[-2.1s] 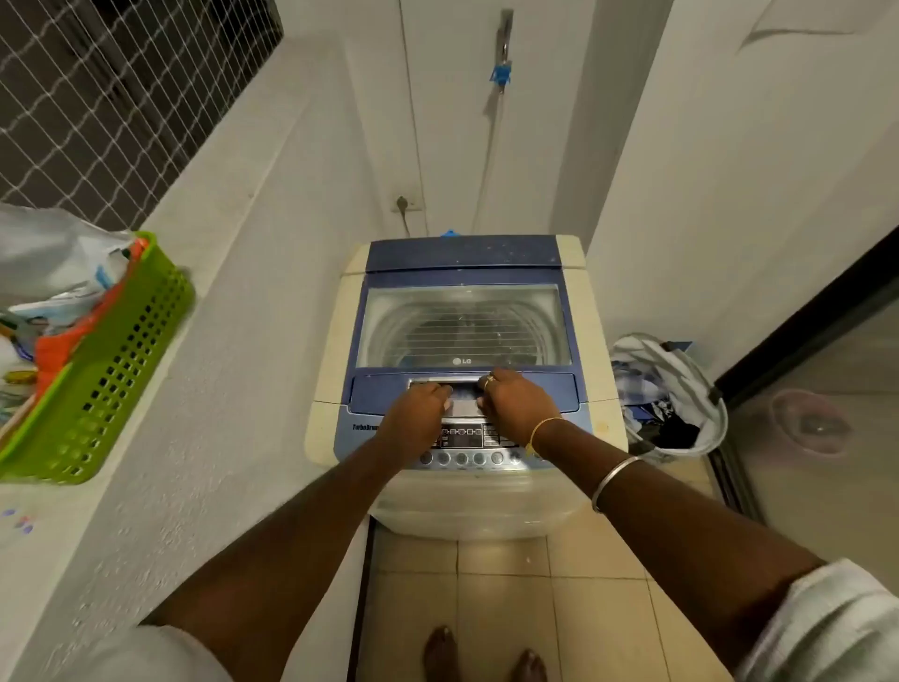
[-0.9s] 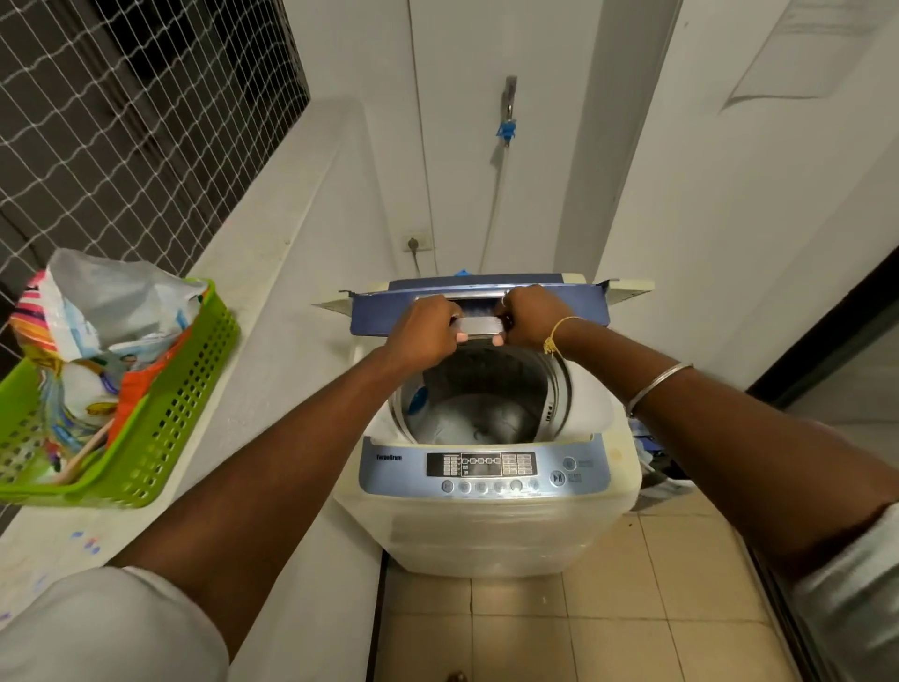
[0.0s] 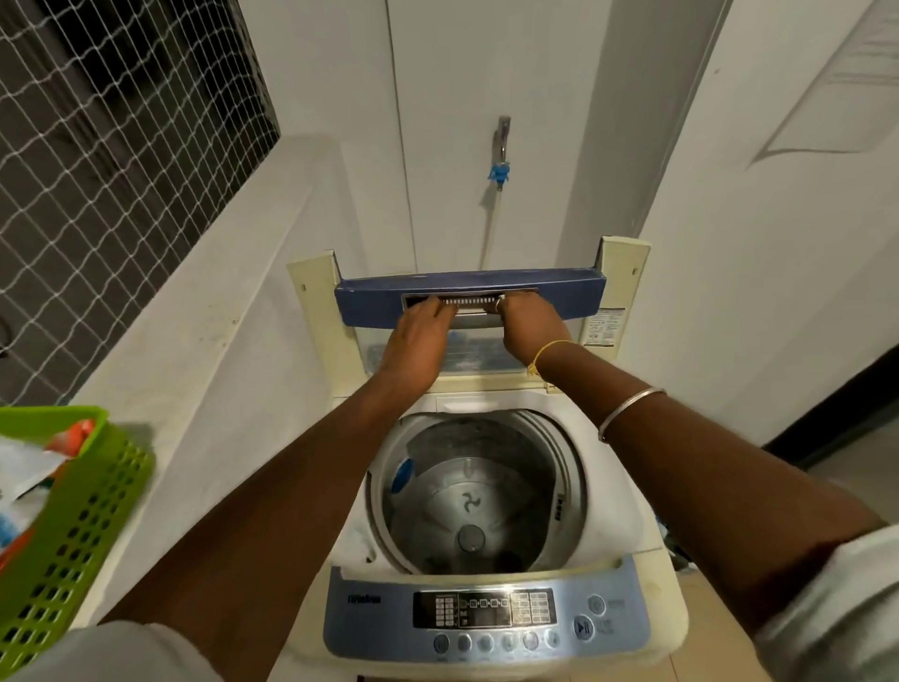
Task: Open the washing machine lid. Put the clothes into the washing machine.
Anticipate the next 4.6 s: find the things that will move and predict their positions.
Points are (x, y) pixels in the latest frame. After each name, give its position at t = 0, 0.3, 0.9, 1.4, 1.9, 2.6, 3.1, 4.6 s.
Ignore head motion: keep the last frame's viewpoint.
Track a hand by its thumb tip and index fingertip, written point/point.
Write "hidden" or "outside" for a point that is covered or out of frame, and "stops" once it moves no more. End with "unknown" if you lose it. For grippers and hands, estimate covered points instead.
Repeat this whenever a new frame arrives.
left hand: (443, 342)/(453, 307) (441, 342)/(452, 300) (440, 358)/(452, 311) (448, 419)/(440, 374) (444, 558)/(434, 524) (552, 575)/(540, 533) (781, 602)/(757, 551) (664, 490)/(638, 450)
right hand: (507, 325)/(496, 308) (502, 324)/(494, 306) (509, 356)/(485, 317) (506, 419)/(508, 371) (506, 549)/(514, 510) (595, 574)/(603, 537) (809, 598)/(798, 568) (664, 476)/(658, 454)

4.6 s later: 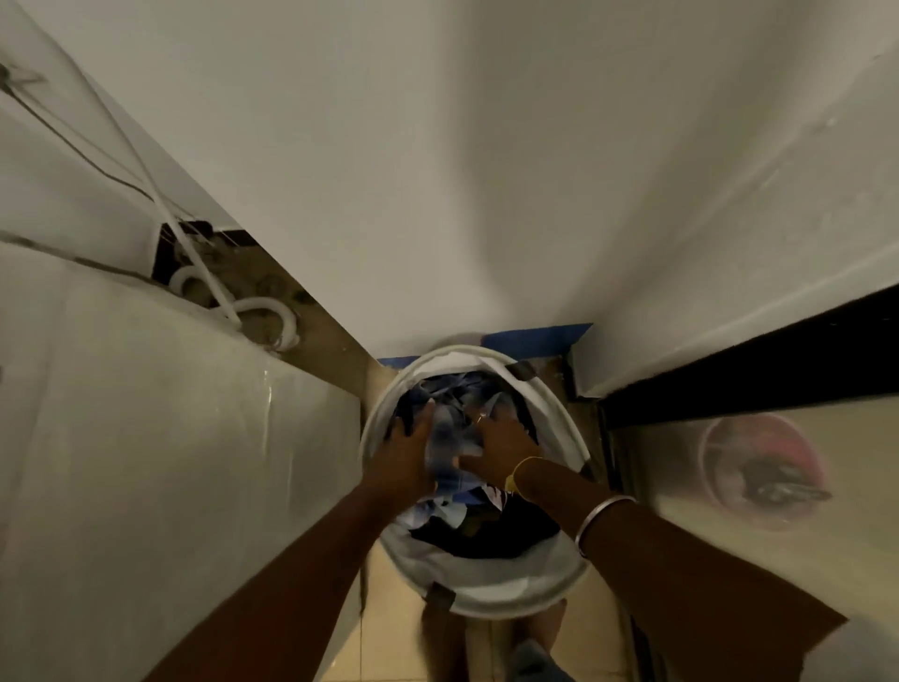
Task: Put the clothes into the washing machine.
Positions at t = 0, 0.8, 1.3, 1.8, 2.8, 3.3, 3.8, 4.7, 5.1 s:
blue plaid shirt: (449, 443) (442, 443) (437, 449) hidden hidden outside outside outside (3, 552)
left hand: (446, 478)/(425, 400) (422, 418)/(435, 399) (244, 414)/(364, 404) unknown
right hand: (454, 453)/(465, 403) (436, 451)/(444, 407) (467, 476)/(514, 421) unknown

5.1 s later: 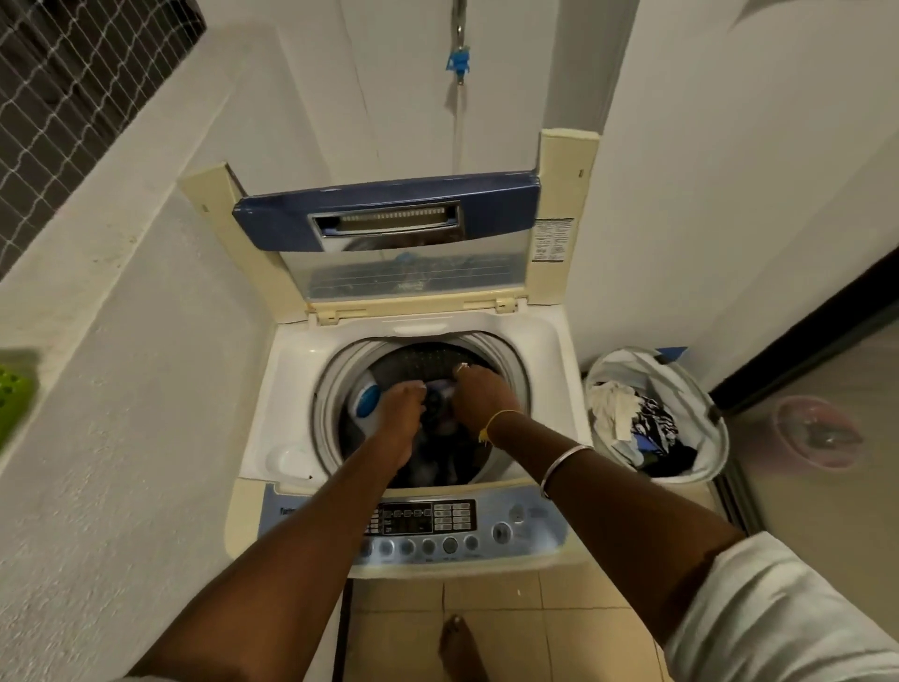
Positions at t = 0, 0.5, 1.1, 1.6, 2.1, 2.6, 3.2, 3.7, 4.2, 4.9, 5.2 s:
bunch of cream and black-and-white patterned clothes: (632, 418) (632, 418) (632, 418) (642, 398) (635, 402) (707, 320) outside outside (453, 328) (352, 302) (344, 294)
left hand: (424, 389)/(431, 391) (629, 359)/(632, 347) (704, 338)/(705, 332) (640, 393)/(627, 369) (639, 393)/(624, 400) (695, 310)/(694, 307) (890, 157)/outside outside (414, 158)/(339, 118) (303, 177)/(279, 165) (305, 181)/(285, 170)
right hand: (452, 391)/(455, 384) (672, 383)/(666, 363) (747, 357)/(747, 342) (659, 396)/(657, 383) (656, 405)/(655, 402) (748, 326)/(739, 314) outside outside (541, 230)/(533, 222) (506, 318)/(503, 306) (400, 203)/(382, 205)

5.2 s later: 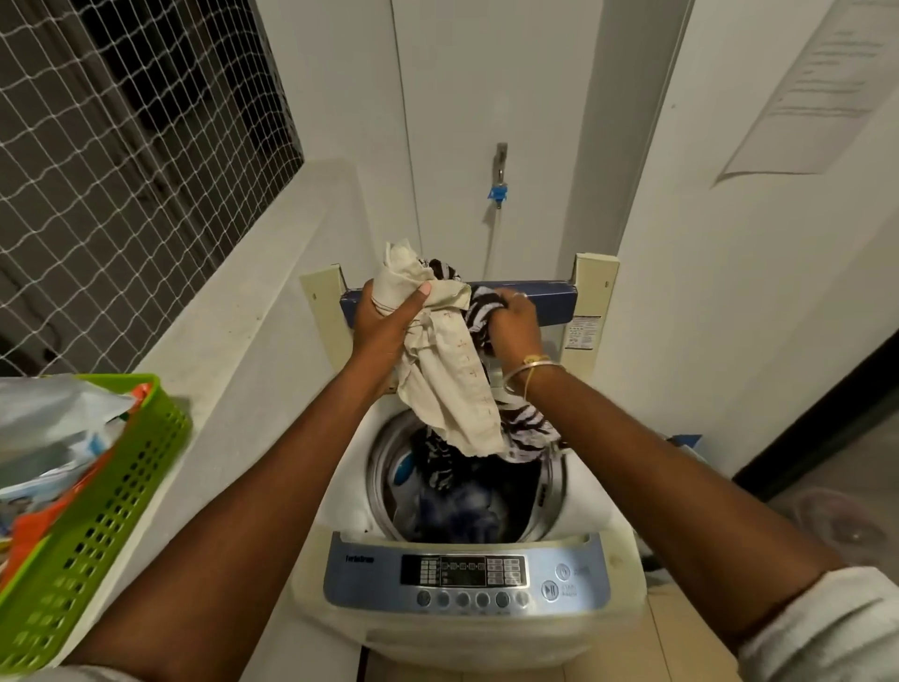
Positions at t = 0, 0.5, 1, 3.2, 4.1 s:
bunch of cream and black-and-white patterned clothes: (452, 366) (458, 466) (447, 508) stops
blue garment: (642, 474) (642, 474) (642, 474) (627, 477) (710, 391)
left hand: (428, 287)/(407, 277) (439, 422)/(422, 402) (498, 404)/(496, 406) (626, 479)/(618, 468) (722, 406)/(716, 375)
right hand: (486, 303)/(471, 303) (486, 423)/(498, 408) (523, 411)/(528, 404) (638, 477)/(629, 469) (747, 397)/(750, 387)

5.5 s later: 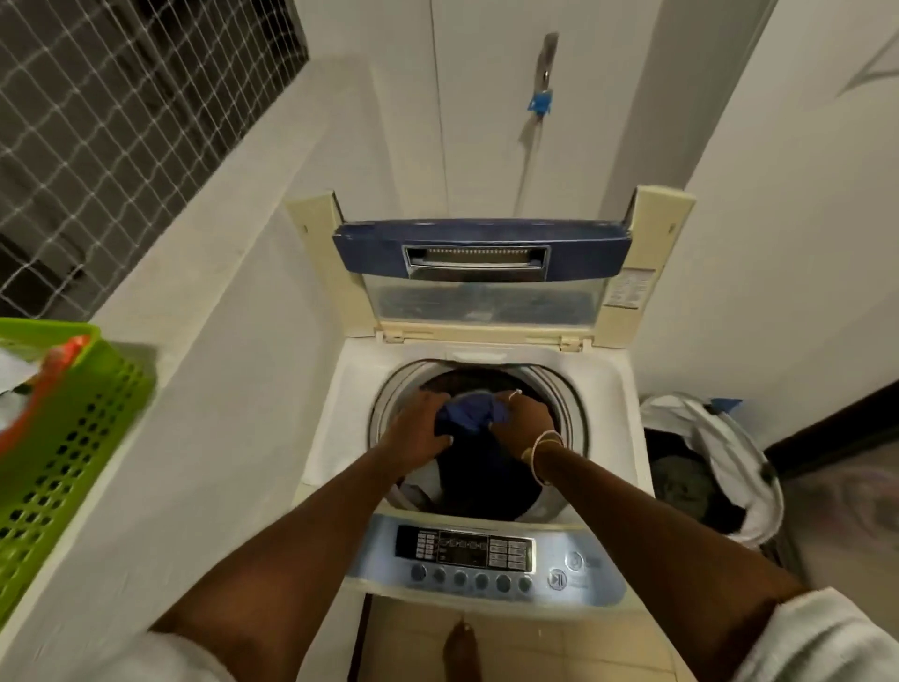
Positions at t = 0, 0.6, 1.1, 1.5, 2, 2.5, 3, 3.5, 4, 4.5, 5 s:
blue garment: (472, 422) (483, 441) stops
olive green garment: (684, 488) (684, 488) (684, 488) (684, 488) (684, 488) (673, 484) (669, 503) (724, 410) (762, 364) (606, 371) (465, 411)
left hand: (452, 443)/(442, 402) (534, 412)/(521, 383) (784, 461)/(759, 424) (829, 433)/(808, 410) (707, 460)/(693, 443) (683, 506)/(654, 464) (678, 480)/(667, 481) (745, 388)/(745, 386) (790, 359)/(793, 351) (623, 380)/(625, 352) (457, 431)/(459, 398)
right hand: (494, 426)/(497, 408) (563, 420)/(570, 397) (803, 472)/(803, 433) (839, 445)/(839, 416) (759, 459)/(756, 443) (685, 488)/(681, 458) (684, 477)/(681, 473) (763, 386)/(752, 373) (833, 367)/(838, 356) (677, 391)/(681, 363) (487, 421)/(487, 402)

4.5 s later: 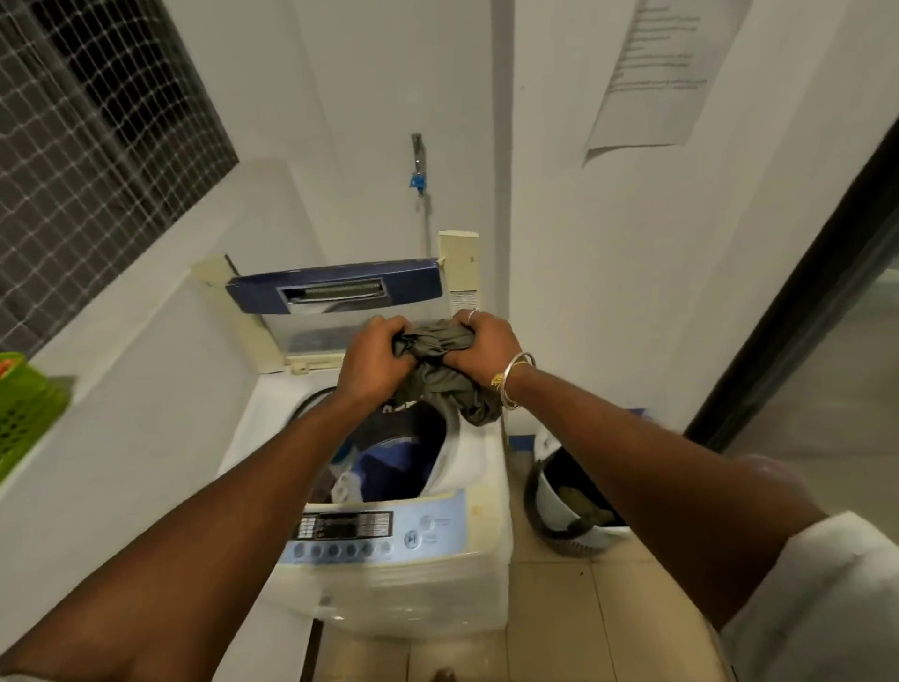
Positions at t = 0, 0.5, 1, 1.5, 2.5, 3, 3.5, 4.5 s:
olive green garment: (442, 366) (369, 427) (393, 473) stops
black garment: (565, 474) (565, 474) (565, 474) (565, 474) (575, 476) (583, 444) (622, 373) (662, 308)
left hand: (414, 357)/(414, 337) (332, 427)/(336, 402) (395, 392)/(398, 385) (578, 383)/(580, 385) (575, 477)/(559, 454) (576, 439)/(572, 435) (602, 357)/(605, 347) (646, 168)/(604, 156)
right hand: (440, 357)/(445, 339) (357, 417)/(360, 404) (415, 383)/(420, 384) (582, 390)/(582, 391) (584, 479)/(586, 462) (598, 434)/(595, 435) (637, 339)/(633, 330) (643, 184)/(650, 169)

